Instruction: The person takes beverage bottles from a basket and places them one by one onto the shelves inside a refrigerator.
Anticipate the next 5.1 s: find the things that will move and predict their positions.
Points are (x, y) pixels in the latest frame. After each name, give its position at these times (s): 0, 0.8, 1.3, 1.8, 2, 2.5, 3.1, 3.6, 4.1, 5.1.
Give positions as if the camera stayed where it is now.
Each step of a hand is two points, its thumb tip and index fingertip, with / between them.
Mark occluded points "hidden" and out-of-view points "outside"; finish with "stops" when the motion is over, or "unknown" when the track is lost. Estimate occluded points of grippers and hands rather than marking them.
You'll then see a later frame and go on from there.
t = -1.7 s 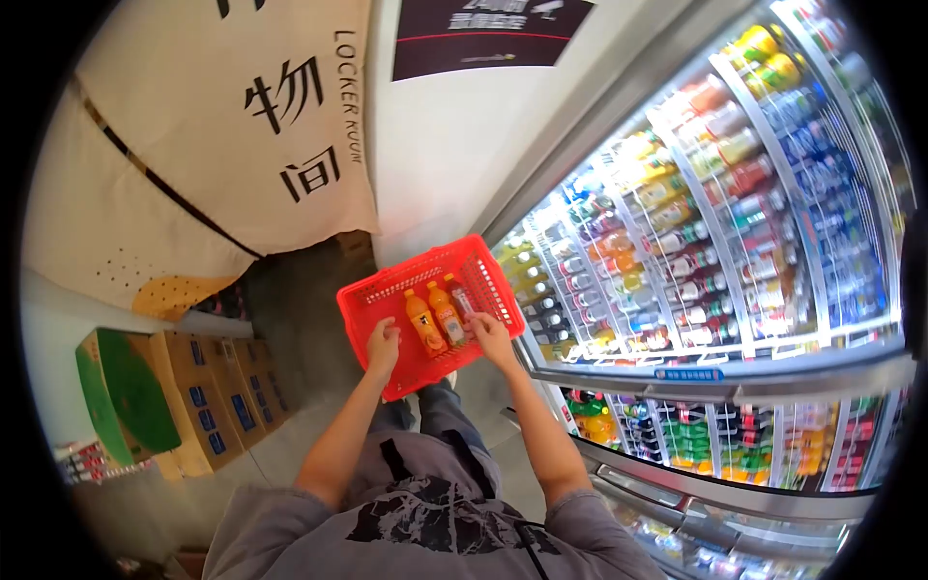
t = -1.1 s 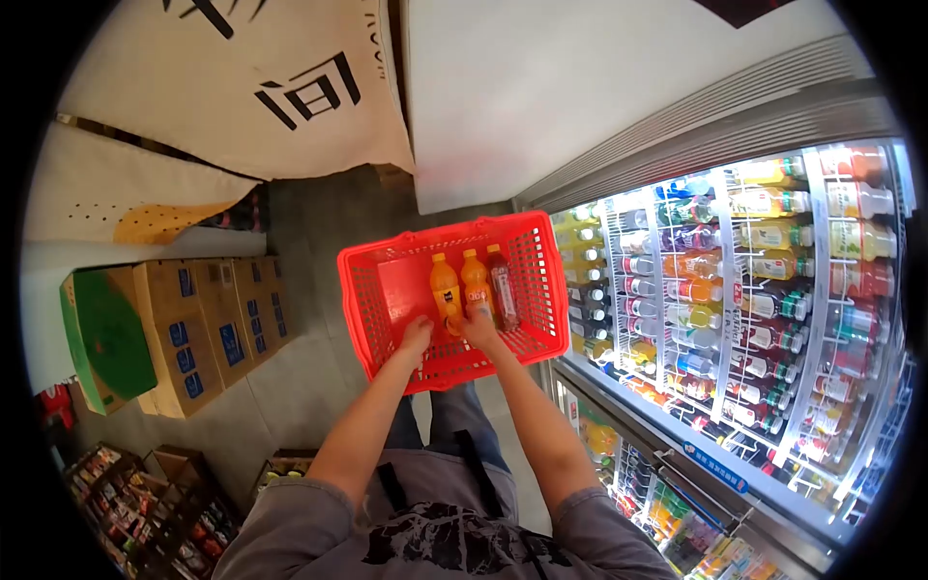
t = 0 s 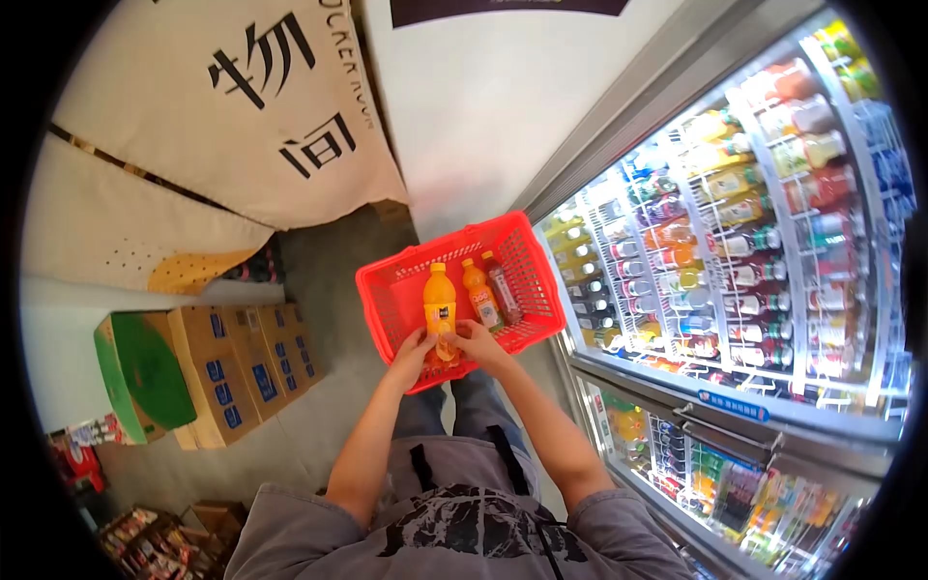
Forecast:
orange juice bottle with black logo: (441, 312) (675, 418) (722, 491) (724, 502) (716, 508) (690, 507) (686, 556) outside outside outside
glass refrigerator door with metal frame: (718, 486) (718, 486) (718, 486) (791, 512) (785, 514) (771, 527) outside outside outside outside
left hand: (433, 334)/(437, 329) (649, 451)/(666, 423) (699, 525)/(717, 499) (698, 540)/(720, 511) (688, 548)/(713, 514) (664, 543)/(689, 516) outside/(681, 563) outside outside outside/(729, 573)
right hand: (445, 335)/(452, 325) (659, 464)/(673, 432) (729, 516)/(733, 501) (759, 444)/(745, 442) (759, 446)/(750, 440) (752, 458)/(740, 454) (675, 568)/(653, 564) outside outside outside

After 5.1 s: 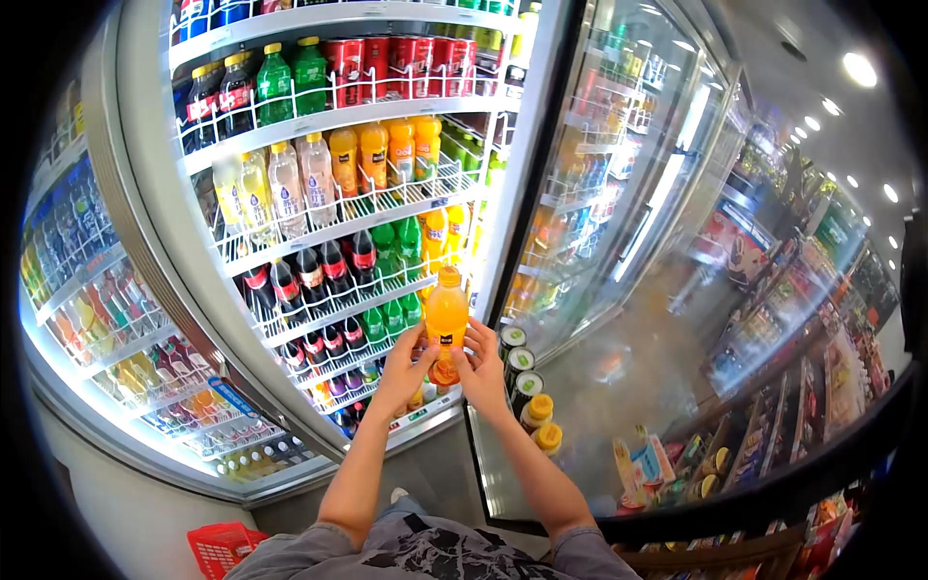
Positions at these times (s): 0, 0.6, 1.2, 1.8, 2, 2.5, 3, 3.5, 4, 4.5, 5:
orange juice bottle with black logo: (447, 325) (463, 271) (408, 151) (386, 155) (385, 158) stops
left hand: (437, 349)/(428, 323) (447, 290)/(451, 267) (385, 170)/(382, 143) (374, 168)/(367, 155) (376, 170)/(366, 158) (373, 207)/(366, 181) (400, 294)/(396, 268) (397, 447)/(391, 426) (295, 519)/(281, 499) (184, 537)/(172, 524) (180, 571)/(172, 564)
right hand: (454, 349)/(469, 321) (457, 289)/(480, 277) (398, 173)/(421, 149) (385, 173)/(399, 153) (386, 170)/(399, 155) (390, 190)/(412, 163) (410, 285)/(419, 262) (430, 434)/(424, 415) (332, 487)/(319, 477) (220, 477)/(215, 472) (171, 537)/(170, 538)

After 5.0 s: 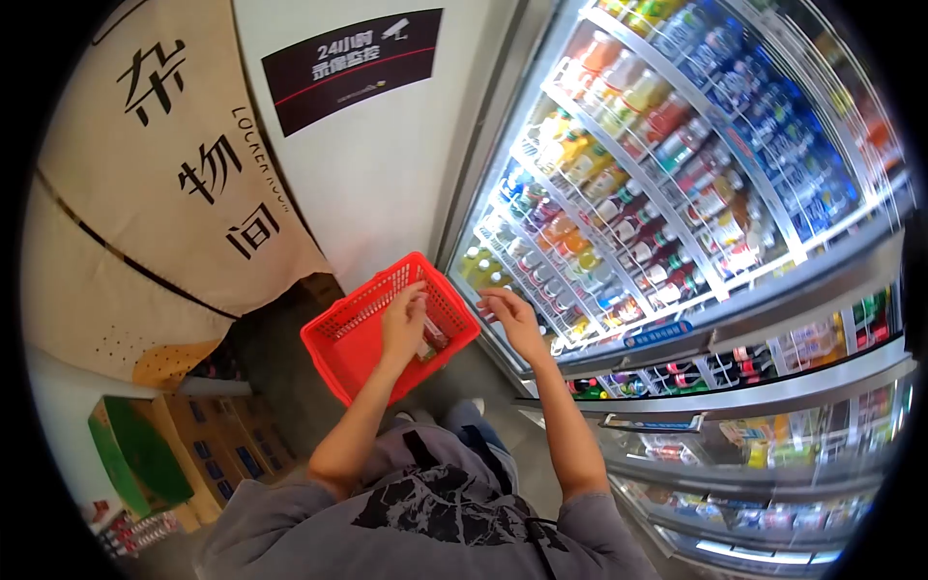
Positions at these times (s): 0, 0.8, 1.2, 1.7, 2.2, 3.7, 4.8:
orange Qoo juice bottle: (422, 347) (422, 347) (403, 329) (402, 333) (382, 339) (679, 378) (642, 391)
glass refrigerator door with metal frame: (740, 423) (740, 423) (740, 423) (740, 423) (740, 423) (740, 423) (771, 407)
left hand: (420, 301)/(422, 285) (393, 345)/(391, 339) (413, 349)/(410, 346) (410, 347)/(404, 349) (388, 359)/(380, 360) (668, 385)/(667, 367) (628, 399)/(636, 376)
right hand: (493, 301)/(482, 293) (418, 316)/(414, 315) (414, 332)/(417, 330) (405, 342)/(412, 346) (387, 350)/(392, 351) (703, 392)/(701, 384) (716, 372)/(695, 382)

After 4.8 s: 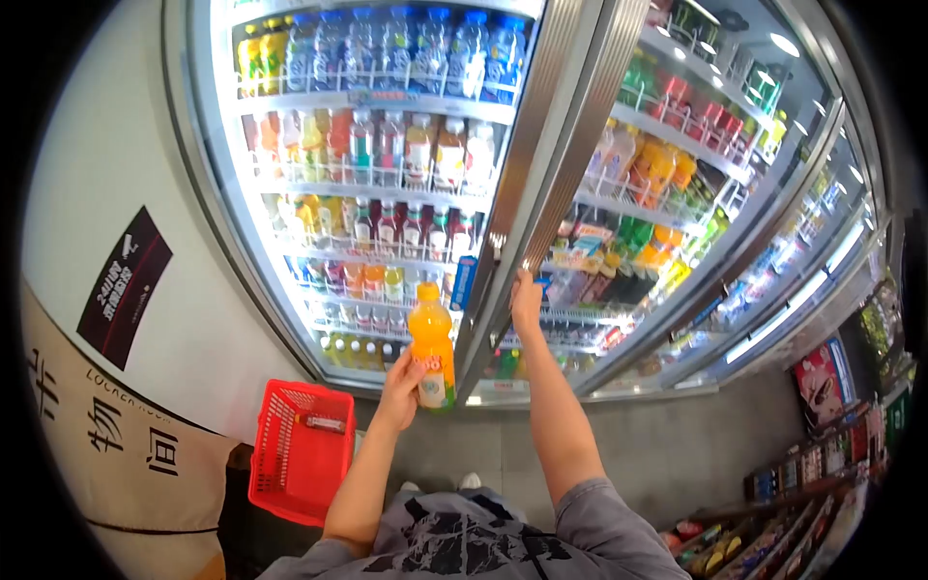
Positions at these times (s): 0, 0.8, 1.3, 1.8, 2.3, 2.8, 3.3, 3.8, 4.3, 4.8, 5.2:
orange Qoo juice bottle: (432, 347) (537, 424) (639, 489) (687, 499) (664, 401) (666, 282) (685, 258) (709, 184) (694, 174) (682, 172) (678, 175)
glass refrigerator door with metal frame: (638, 232) (641, 308) (696, 366) (772, 386) stops
left hand: (423, 362)/(426, 339) (527, 443)/(532, 411) (628, 502)/(634, 474) (678, 506)/(683, 483) (655, 407)/(653, 388) (660, 286)/(654, 276) (678, 265)/(672, 252) (702, 193)/(697, 176) (687, 183)/(686, 169) (672, 195)/(677, 180) (661, 205)/(666, 194)
right hand: (523, 266)/(515, 289) (591, 403)/(582, 428) (681, 485)/(663, 498) (738, 536)/(741, 532) (667, 415)/(676, 393) (673, 295)/(675, 280) (686, 273)/(694, 266) (707, 197)/(717, 186) (693, 186)/(702, 176) (679, 192)/(689, 179) (685, 213)/(699, 202)

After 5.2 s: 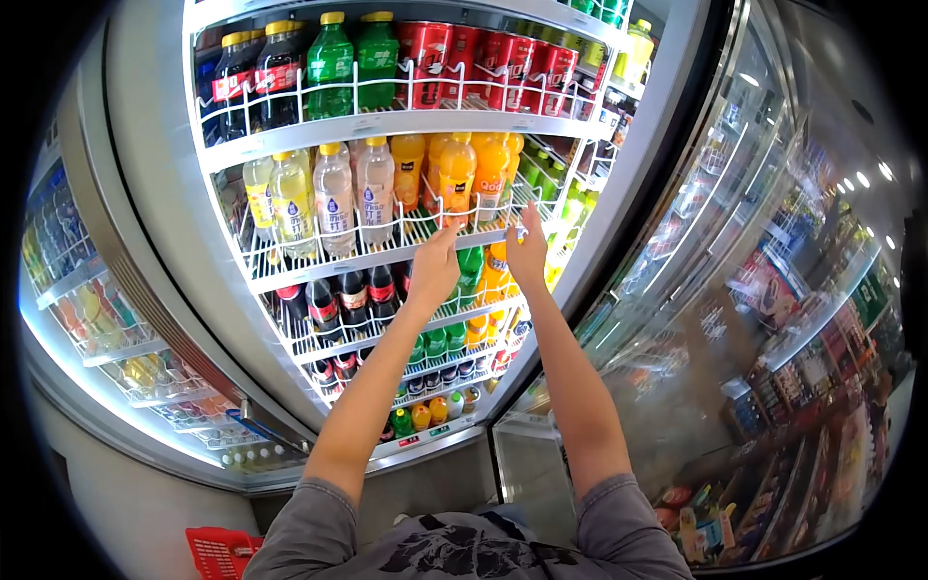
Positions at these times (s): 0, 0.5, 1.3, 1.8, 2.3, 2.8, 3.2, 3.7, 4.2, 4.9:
brown tea bottle with yellow cap: (244, 554) (244, 554) (244, 554) (244, 554) (244, 554) (244, 554) (244, 554) (251, 551) (251, 555) (222, 577)
left hand: (451, 244)/(457, 221) (463, 328)/(465, 302) (361, 529)/(357, 512) (221, 567)/(211, 551) (170, 578)/(165, 568) outside/(167, 577) outside (267, 567)/(266, 565) (259, 566)/(262, 565) outside
right hand: (509, 227)/(530, 201) (498, 337)/(499, 316) (440, 498)/(427, 510) (272, 531)/(272, 534) (197, 530)/(199, 533) (166, 543)/(166, 546) (197, 548)/(196, 548) (257, 550)/(254, 544) (256, 558)/(260, 550) (224, 577)/(228, 569)

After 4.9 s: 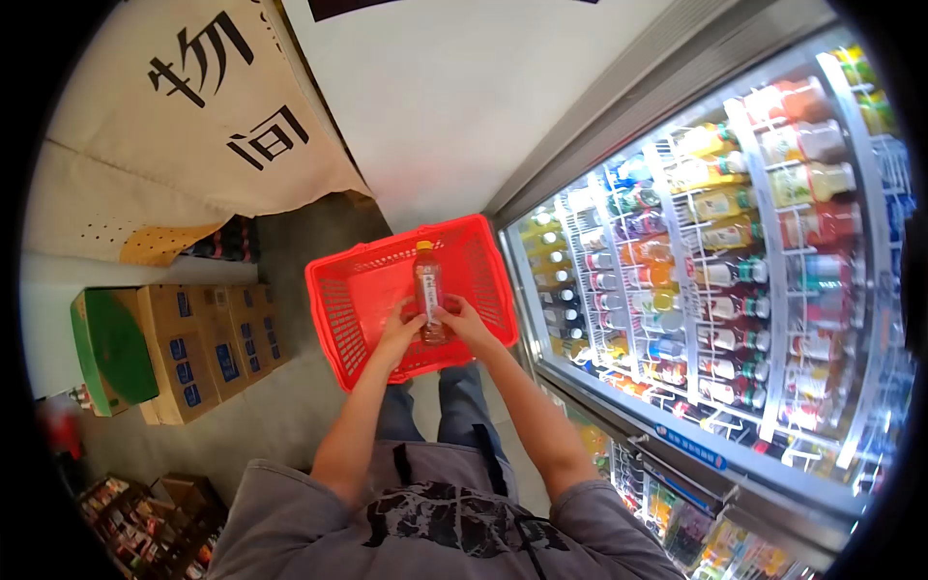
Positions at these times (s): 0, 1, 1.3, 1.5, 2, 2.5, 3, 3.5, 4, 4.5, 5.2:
brown tea bottle with yellow cap: (429, 293) (638, 478) (678, 521) (671, 533) (637, 552) (596, 567) outside outside outside outside outside
glass refrigerator door with metal frame: (696, 529) (696, 529) (696, 529) (745, 519) (742, 529) (699, 546) outside outside outside stops
left hand: (423, 316)/(417, 299) (626, 503)/(642, 469) (660, 539)/(682, 511) (652, 551)/(676, 522) (614, 571)/(643, 541) outside/(607, 556) outside outside outside outside outside
right hand: (436, 308)/(443, 298) (623, 507)/(644, 481) (710, 545)/(710, 540) (721, 516)/(705, 503) (715, 509)/(704, 504) (643, 576)/(621, 569) outside outside outside outside outside

